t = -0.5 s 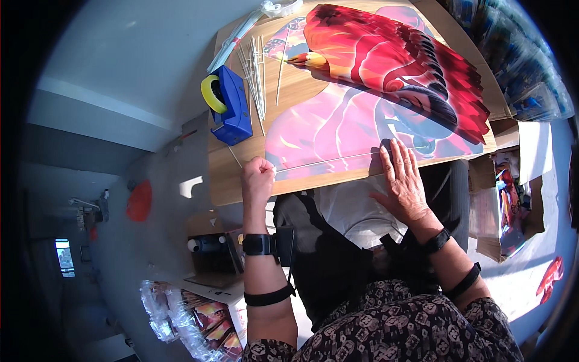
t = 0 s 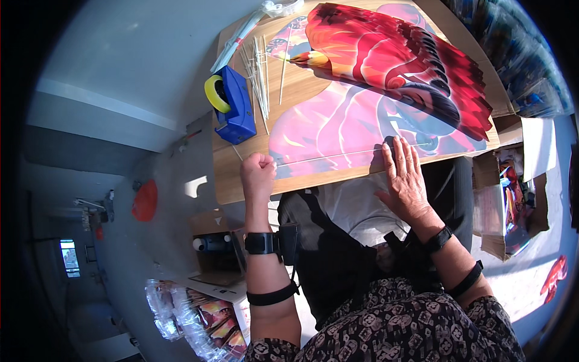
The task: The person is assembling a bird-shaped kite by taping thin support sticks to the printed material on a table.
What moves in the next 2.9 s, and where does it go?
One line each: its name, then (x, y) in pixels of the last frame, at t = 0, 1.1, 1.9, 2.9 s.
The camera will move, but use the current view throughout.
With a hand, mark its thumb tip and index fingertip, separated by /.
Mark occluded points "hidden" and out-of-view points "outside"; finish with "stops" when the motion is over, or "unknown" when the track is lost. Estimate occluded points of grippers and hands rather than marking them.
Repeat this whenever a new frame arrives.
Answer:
left hand: (272, 163)/(271, 161) (275, 162)/(276, 165) (275, 162)/(276, 163) (321, 172)/(305, 145)

